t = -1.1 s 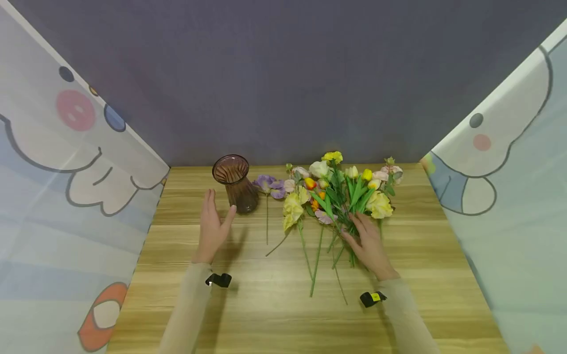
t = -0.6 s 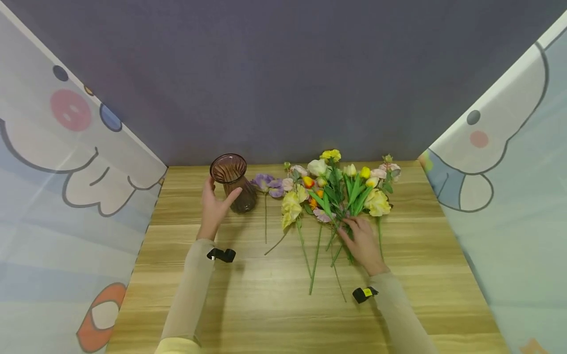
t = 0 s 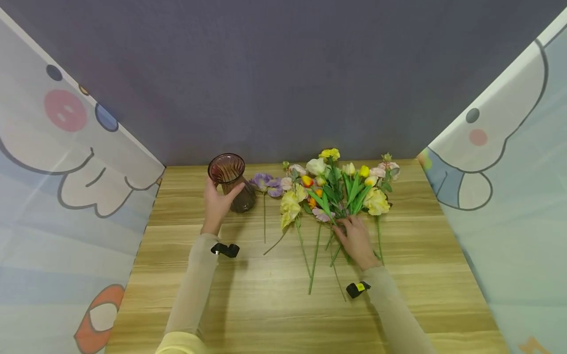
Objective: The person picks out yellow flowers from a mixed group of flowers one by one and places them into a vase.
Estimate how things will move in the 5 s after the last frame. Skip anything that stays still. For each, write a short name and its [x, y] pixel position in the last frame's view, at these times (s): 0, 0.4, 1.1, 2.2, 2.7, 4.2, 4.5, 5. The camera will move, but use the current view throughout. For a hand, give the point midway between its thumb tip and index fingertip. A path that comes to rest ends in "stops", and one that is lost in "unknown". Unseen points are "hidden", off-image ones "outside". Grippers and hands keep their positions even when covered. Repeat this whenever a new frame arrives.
yellow-orange tulip: [307, 181] [307, 181] [307, 180] [309, 161] [300, 115] [288, 93] [280, 118] [256, 155]
right hand: [337, 229] [335, 228] [336, 227] [334, 214] [311, 185] [244, 148] [239, 155] [243, 172]

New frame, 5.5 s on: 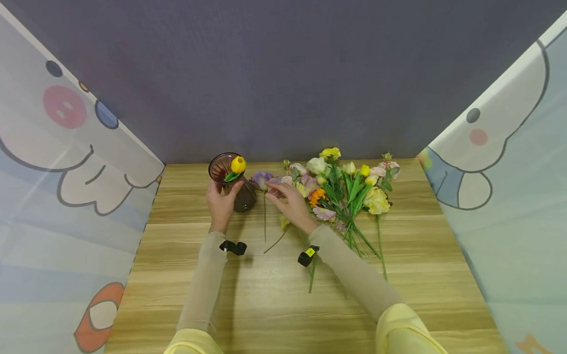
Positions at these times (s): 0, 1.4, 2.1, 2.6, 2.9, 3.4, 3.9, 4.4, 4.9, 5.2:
orange carnation: [317, 197] [317, 197] [317, 197] [318, 198] [318, 198] [322, 191] [335, 177] [347, 171] [353, 170] [349, 178]
right hand: [265, 192] [338, 215] [339, 216] [339, 218] [339, 218] [341, 210] [345, 199] [351, 197] [353, 199] [348, 206]

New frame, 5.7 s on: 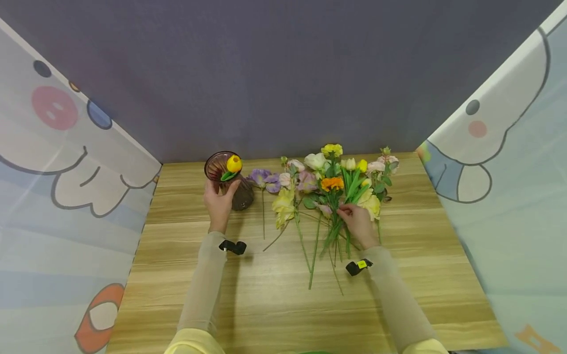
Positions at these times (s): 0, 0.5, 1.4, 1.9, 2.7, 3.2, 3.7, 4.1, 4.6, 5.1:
yellow carnation: [332, 150] [330, 151] [372, 124] [405, 88] [349, 45] [305, 109] [338, 150] [326, 143] [344, 144] [326, 134]
right hand: [339, 212] [339, 218] [342, 197] [317, 167] [257, 140] [238, 159] [238, 161] [235, 165] [244, 156] [237, 155]

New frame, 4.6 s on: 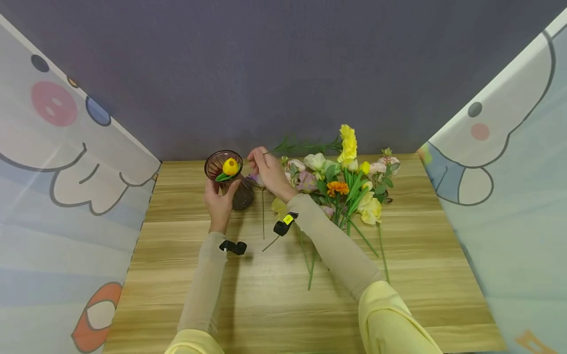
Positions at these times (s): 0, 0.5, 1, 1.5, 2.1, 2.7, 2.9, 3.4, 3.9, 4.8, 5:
yellow carnation: [347, 145] [329, 134] [312, 133] [288, 141] [256, 152] stops
right hand: [246, 155] [239, 154] [243, 146] [252, 156] [265, 176] [314, 194] [333, 201] [343, 216] [339, 217] [340, 206] [340, 200]

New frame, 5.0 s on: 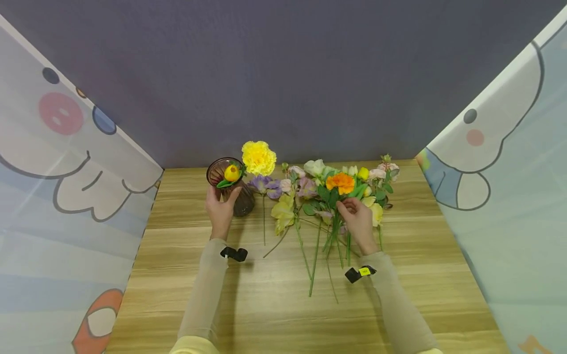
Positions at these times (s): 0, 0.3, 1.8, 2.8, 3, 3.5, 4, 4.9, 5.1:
orange carnation: [340, 183] [341, 180] [356, 189] [358, 171] [357, 167] [350, 144] [318, 128] [270, 127] [248, 131]
right hand: [340, 205] [340, 201] [346, 203] [344, 189] [339, 182] [327, 157] [295, 144] [259, 153] [251, 161]

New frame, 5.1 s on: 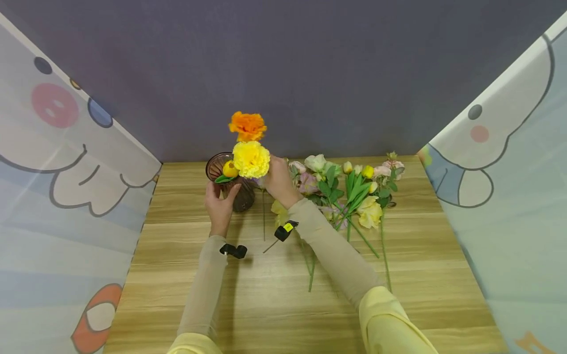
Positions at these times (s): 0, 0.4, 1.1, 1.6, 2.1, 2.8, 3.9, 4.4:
orange carnation: [248, 126] [244, 147] [237, 158] [224, 156] stops
pale yellow poppy: [280, 210] [280, 210] [280, 210] [280, 210] [280, 210] [280, 210] [285, 210] [290, 197]
right hand: [251, 157] [254, 164] [241, 165] [253, 177] [285, 197] [299, 215] [301, 220] [302, 207]

